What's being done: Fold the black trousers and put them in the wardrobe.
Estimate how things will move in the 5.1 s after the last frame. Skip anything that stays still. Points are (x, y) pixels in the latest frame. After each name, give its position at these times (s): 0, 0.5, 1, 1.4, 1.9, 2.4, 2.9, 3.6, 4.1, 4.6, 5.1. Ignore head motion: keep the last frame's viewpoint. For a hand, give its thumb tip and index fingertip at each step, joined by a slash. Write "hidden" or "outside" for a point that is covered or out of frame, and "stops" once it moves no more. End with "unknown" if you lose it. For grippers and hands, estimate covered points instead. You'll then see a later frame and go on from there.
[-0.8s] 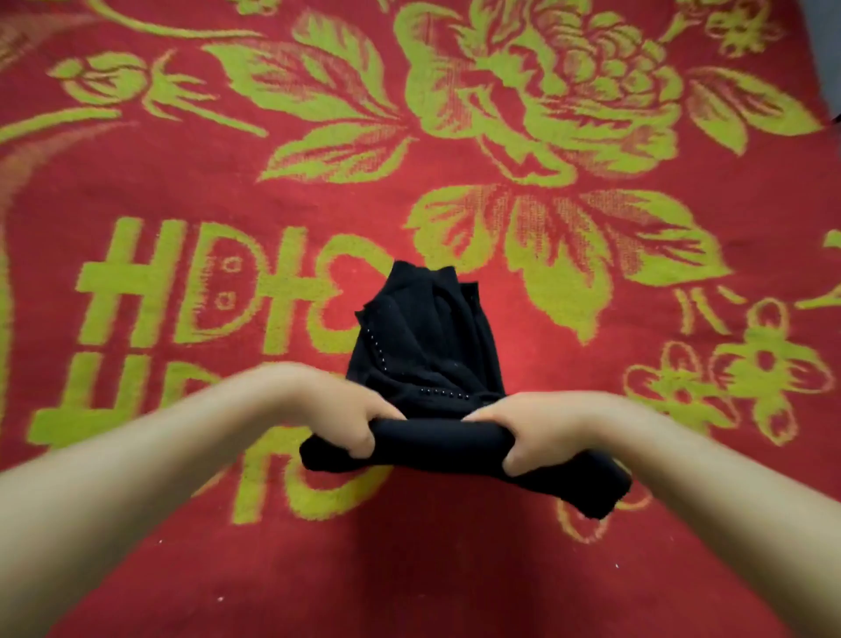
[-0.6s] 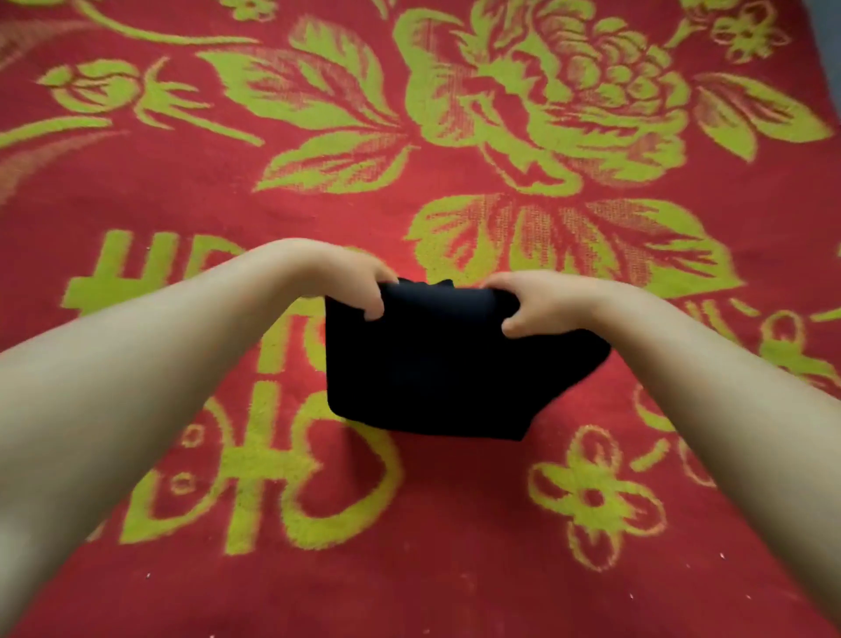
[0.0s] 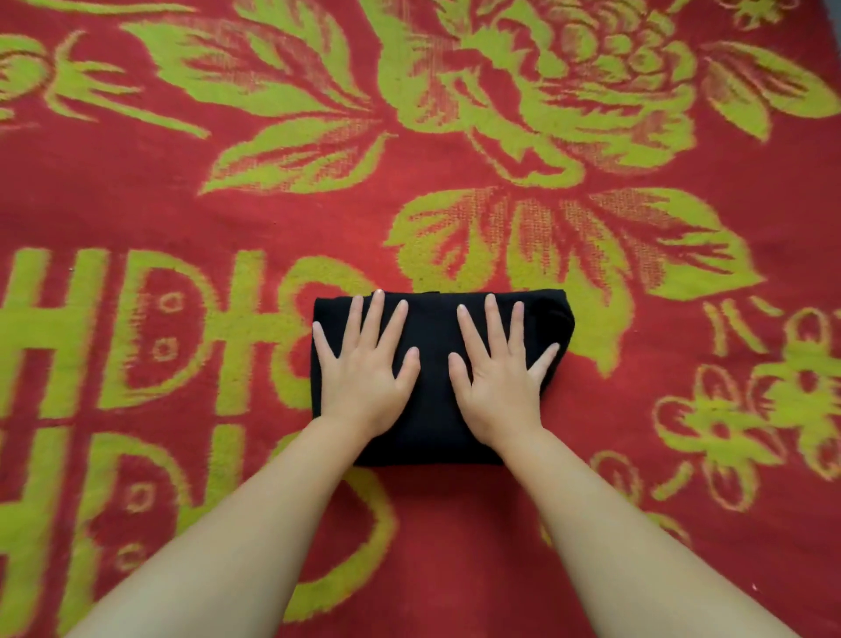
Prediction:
black trousers: (436, 375) (438, 365) (449, 304) (706, 168) hidden hidden hidden hidden hidden outside outside
left hand: (414, 348)/(402, 302) (374, 474)/(415, 402) (377, 334)/(423, 253) unknown
right hand: (451, 353)/(458, 307) (471, 477)/(440, 389) (517, 344)/(478, 263) unknown

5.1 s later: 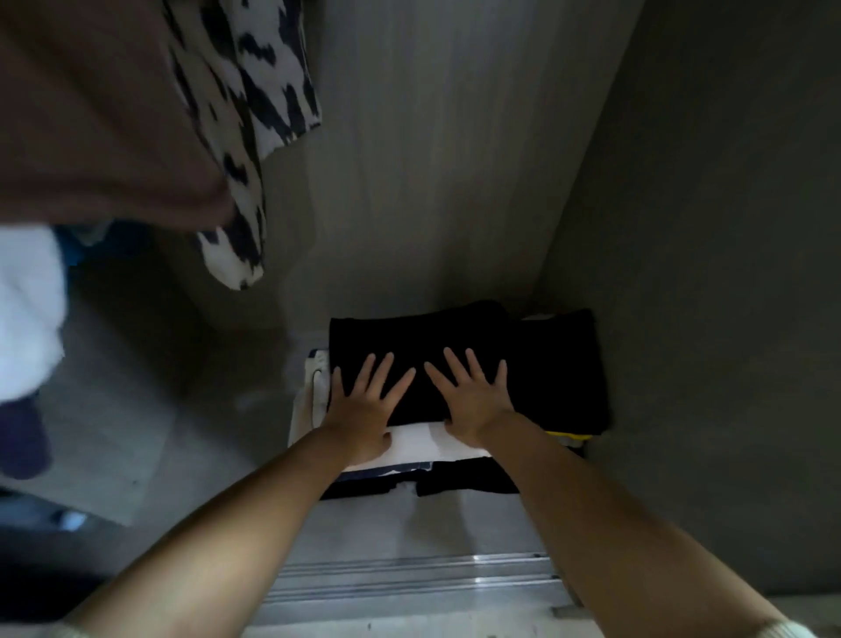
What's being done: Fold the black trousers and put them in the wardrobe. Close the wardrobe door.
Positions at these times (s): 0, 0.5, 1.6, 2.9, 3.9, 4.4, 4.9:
left hand: (386, 426)/(409, 362) (557, 260)/(556, 212) unknown
right hand: (447, 414)/(429, 359) (674, 267)/(653, 281) unknown

